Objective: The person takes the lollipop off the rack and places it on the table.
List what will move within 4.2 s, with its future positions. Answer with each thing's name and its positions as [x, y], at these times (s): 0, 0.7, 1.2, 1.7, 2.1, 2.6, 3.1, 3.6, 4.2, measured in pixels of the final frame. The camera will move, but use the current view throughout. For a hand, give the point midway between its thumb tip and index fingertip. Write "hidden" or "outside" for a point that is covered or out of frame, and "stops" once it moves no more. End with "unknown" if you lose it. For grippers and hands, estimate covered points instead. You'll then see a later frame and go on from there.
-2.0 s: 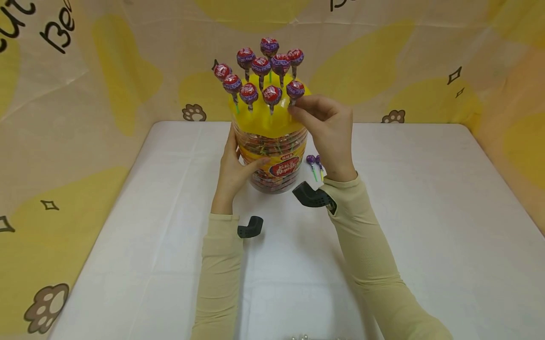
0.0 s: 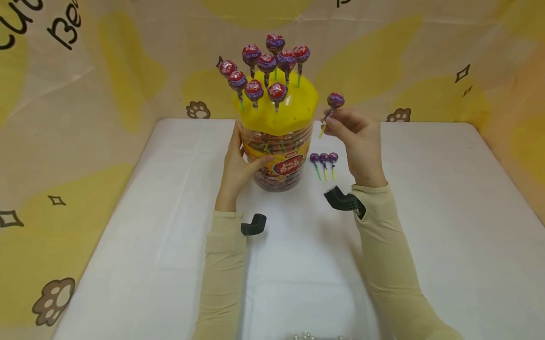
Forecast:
purple lollipop with yellow stick: [330, 111] [347, 123] [348, 134] [349, 144] [346, 154] [343, 161] stops
right hand: [324, 118] [341, 130] [344, 139] [345, 148] [343, 157] [341, 164] stops

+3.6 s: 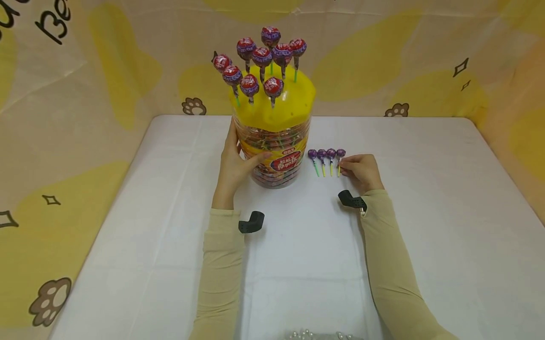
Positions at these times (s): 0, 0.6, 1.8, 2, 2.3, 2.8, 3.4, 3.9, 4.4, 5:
purple lollipop with green stick: [296, 59] [296, 59] [296, 59] [296, 59] [296, 59] [296, 59] [296, 59] [296, 59] [303, 52] [316, 59]
right hand: [338, 163] [339, 163] [337, 143] [332, 135] [325, 115] [310, 85] [295, 72] [292, 68] [294, 63] [306, 72]

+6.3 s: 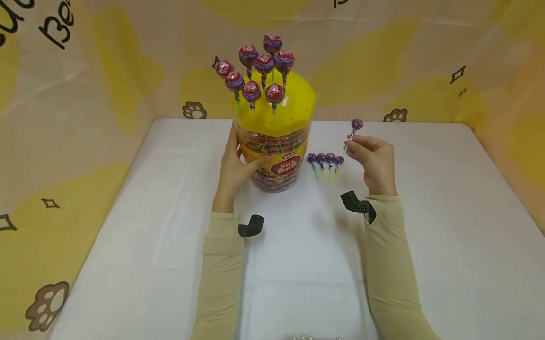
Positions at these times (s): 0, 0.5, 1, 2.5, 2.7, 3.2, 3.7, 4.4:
purple lollipop with green stick: [353, 133] [353, 154] [347, 166] stops
right hand: [346, 140] [349, 159] [345, 171] [348, 164] [347, 152] [338, 126] [301, 90] [283, 84]

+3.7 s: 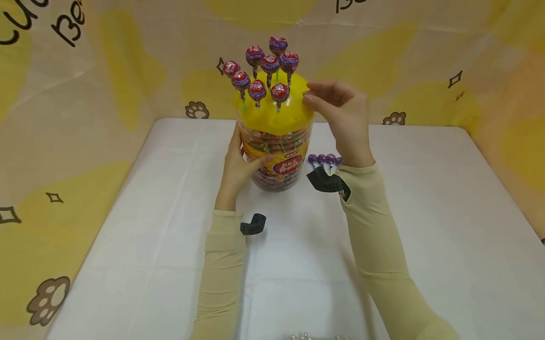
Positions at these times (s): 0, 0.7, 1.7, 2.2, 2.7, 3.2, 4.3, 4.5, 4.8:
red-purple lollipop with yellow stick: [290, 73] [289, 74] [309, 73] [349, 101] [368, 131] [371, 144] [361, 172] stops
right hand: [305, 90] [287, 84] [300, 81] [335, 110] [357, 139] [363, 151] [358, 176] stops

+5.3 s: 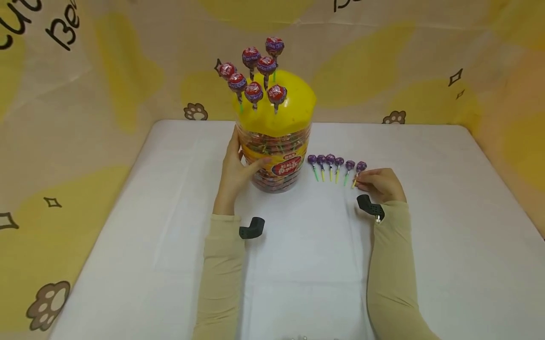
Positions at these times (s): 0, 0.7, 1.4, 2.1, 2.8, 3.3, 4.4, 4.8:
red-purple lollipop with yellow stick: [276, 104] [276, 104] [276, 104] [276, 104] [276, 104] [276, 104] [281, 93] [286, 96]
right hand: [354, 177] [353, 178] [352, 178] [344, 142] [284, 112] [274, 109] [278, 99] [281, 103]

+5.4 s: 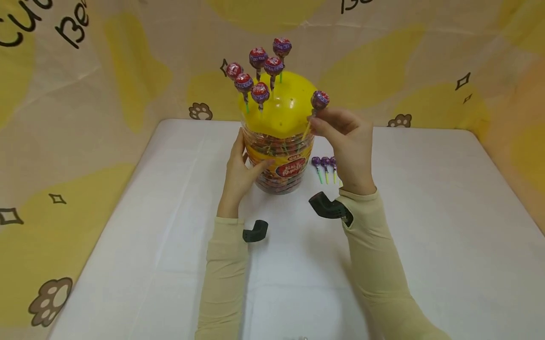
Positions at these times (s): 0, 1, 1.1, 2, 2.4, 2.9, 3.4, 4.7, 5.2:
red-purple lollipop with yellow stick: [314, 112] [376, 137] [380, 141] [379, 168] [374, 177] [369, 181] stops
right hand: [309, 115] [372, 141] [376, 144] [379, 169] [374, 178] [370, 181] [369, 181] [369, 172] [364, 154]

